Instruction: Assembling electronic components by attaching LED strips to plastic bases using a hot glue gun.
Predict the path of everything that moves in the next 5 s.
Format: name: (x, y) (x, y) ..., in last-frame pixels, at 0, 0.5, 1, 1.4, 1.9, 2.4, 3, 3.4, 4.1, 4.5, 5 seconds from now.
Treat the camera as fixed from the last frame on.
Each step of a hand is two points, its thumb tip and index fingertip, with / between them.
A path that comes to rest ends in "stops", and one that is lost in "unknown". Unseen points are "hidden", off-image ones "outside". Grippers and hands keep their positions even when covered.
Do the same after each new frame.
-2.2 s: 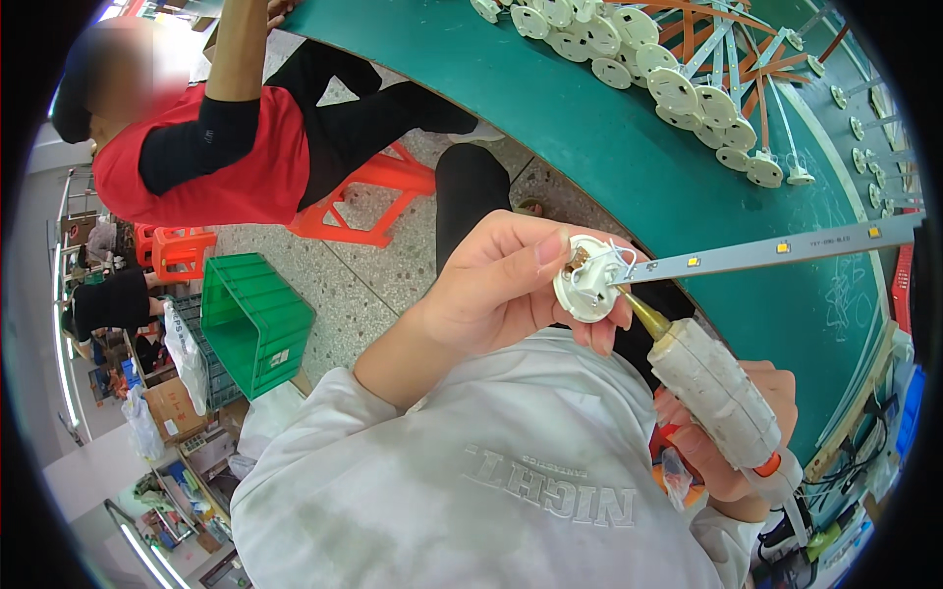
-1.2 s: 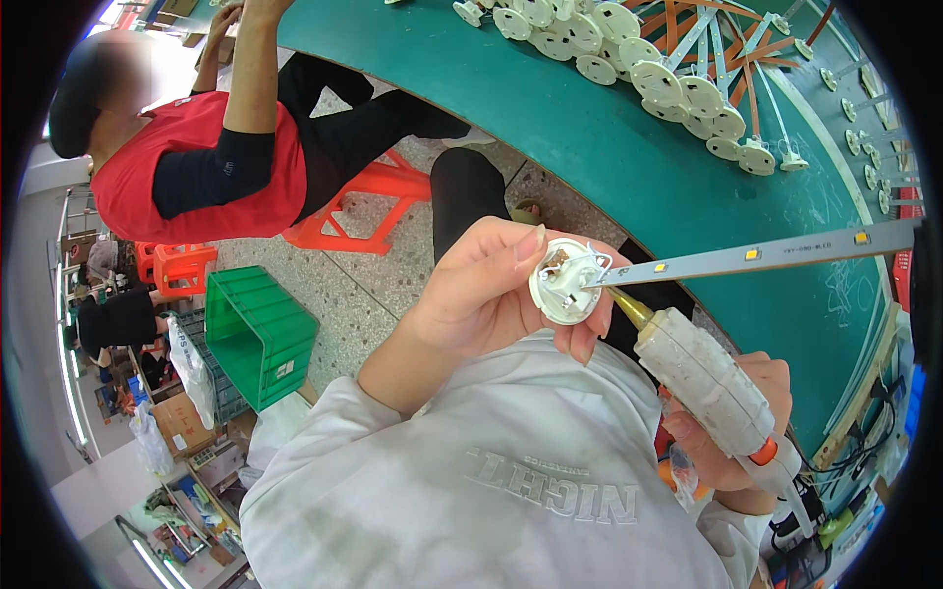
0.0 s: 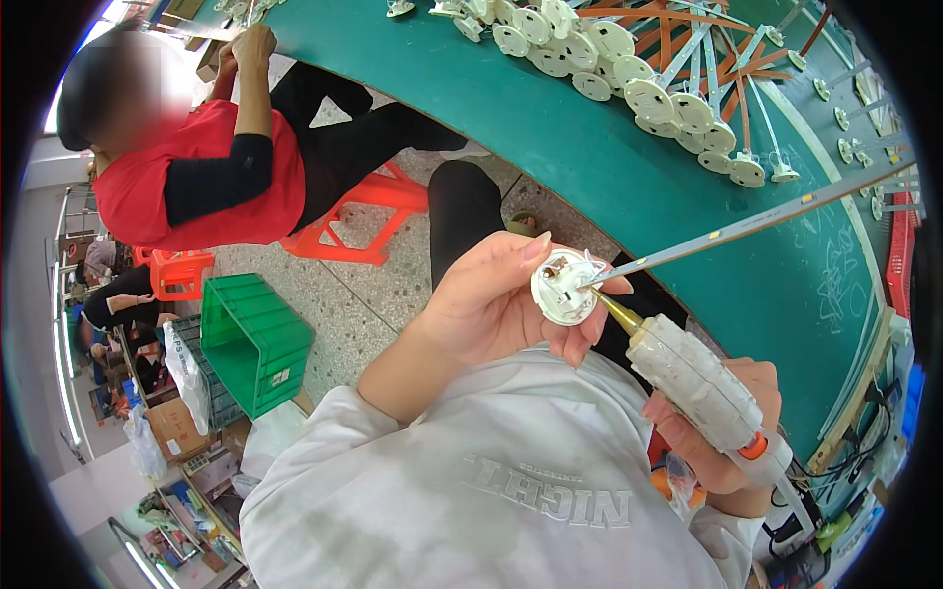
white hot glue gun: (697, 383) (697, 384) (698, 378) (699, 380) (696, 372) (684, 369) (779, 288) (801, 277) stops
LED strip with round white base: (729, 233) (746, 232) (751, 225) (761, 224) (768, 188) (728, 185) (624, 30) (796, 110) hidden hidden hidden
left hand: (527, 229)/(609, 282) (530, 226)/(611, 290) (532, 222)/(613, 285) (536, 236)/(612, 267) (550, 231)/(620, 262) (550, 231)/(602, 214) (530, 177)/(614, 214) (618, 200)/(656, 181) (711, 213)/(721, 143) (680, 216)/(686, 204) (675, 217)/(680, 204)
right hand: (659, 422)/(658, 384) (655, 422)/(661, 398) (654, 423)/(664, 398) (655, 417)/(663, 390) (673, 396)/(667, 381) (675, 392)/(675, 375) (773, 317)/(796, 298) (803, 310)/(825, 296) (826, 215)/(836, 197) (849, 103)/(855, 107) (840, 104)/(847, 112)

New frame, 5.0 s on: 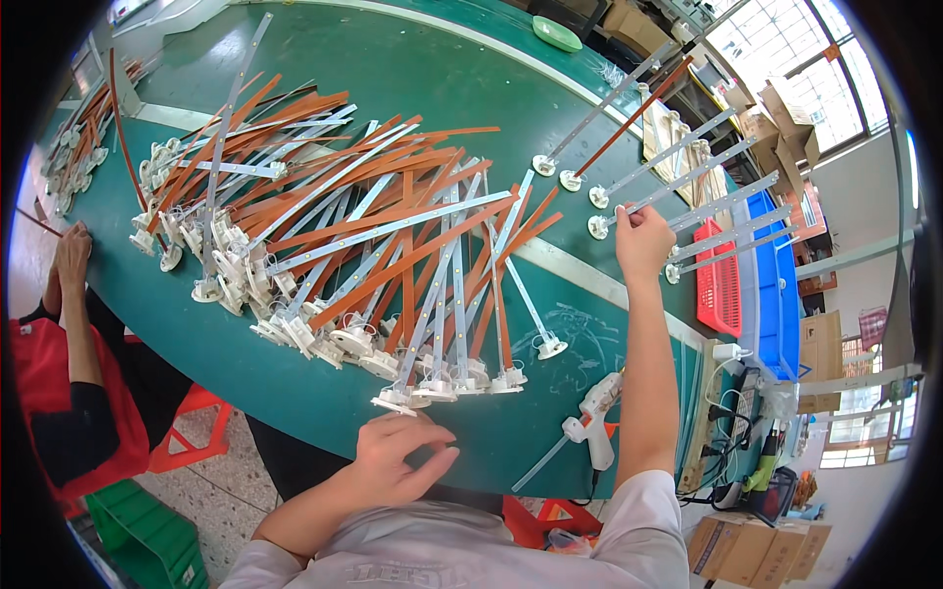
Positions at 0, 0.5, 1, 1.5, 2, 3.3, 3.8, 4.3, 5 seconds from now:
white hot glue gun: (595, 411) (595, 411) (595, 411) (595, 411) (595, 411) (595, 411) (595, 411) (601, 388) (583, 469)
LED strip with round white base: (675, 184) (653, 168) stops
LED strip with round white base: (383, 228) (383, 228) (363, 232) (510, 401) (482, 411) (514, 469) (531, 413) (460, 349) (504, 370)
left hand: (449, 448)/(450, 439) (455, 446)/(451, 437) (422, 448)/(413, 448) (364, 440)/(330, 422) (397, 528)/(430, 490) (431, 535)/(450, 497) (406, 527)/(419, 483) (394, 493)/(404, 458) (396, 510)/(393, 464)
right hand: (621, 207)/(630, 209) (569, 259)/(582, 256) (451, 248)/(436, 234) (570, 409)/(564, 416) (525, 490)/(535, 479) (469, 503)/(473, 489) (550, 471)/(569, 448) (611, 430)/(621, 398) (562, 523)/(547, 500)

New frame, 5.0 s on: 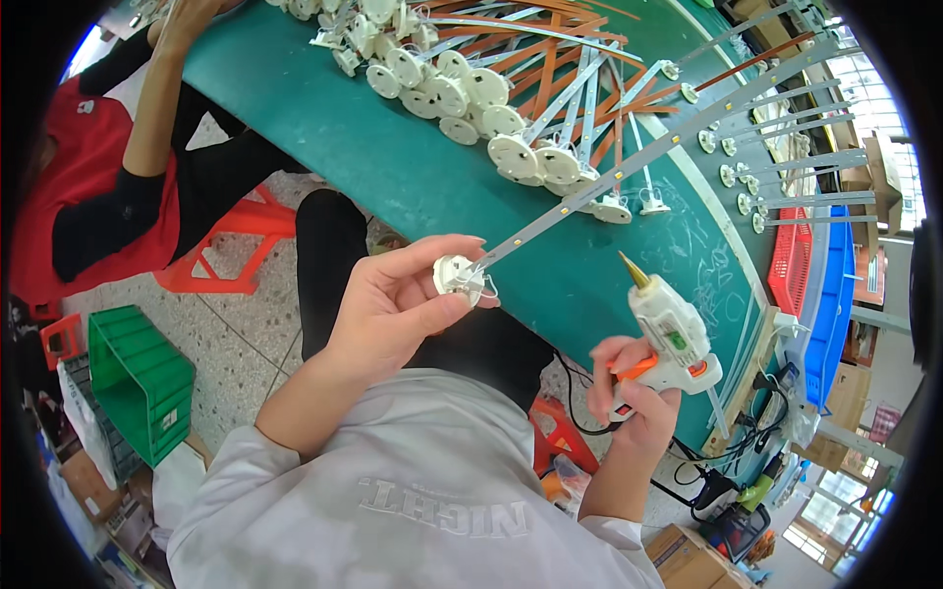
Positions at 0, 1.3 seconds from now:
white hot glue gun: (670, 331) (570, 367)
LED strip with round white base: (634, 165) (600, 261)
left hand: (460, 300)/(478, 241) (441, 299)/(454, 245)
right hand: (632, 392)/(623, 358) (546, 411)/(532, 381)

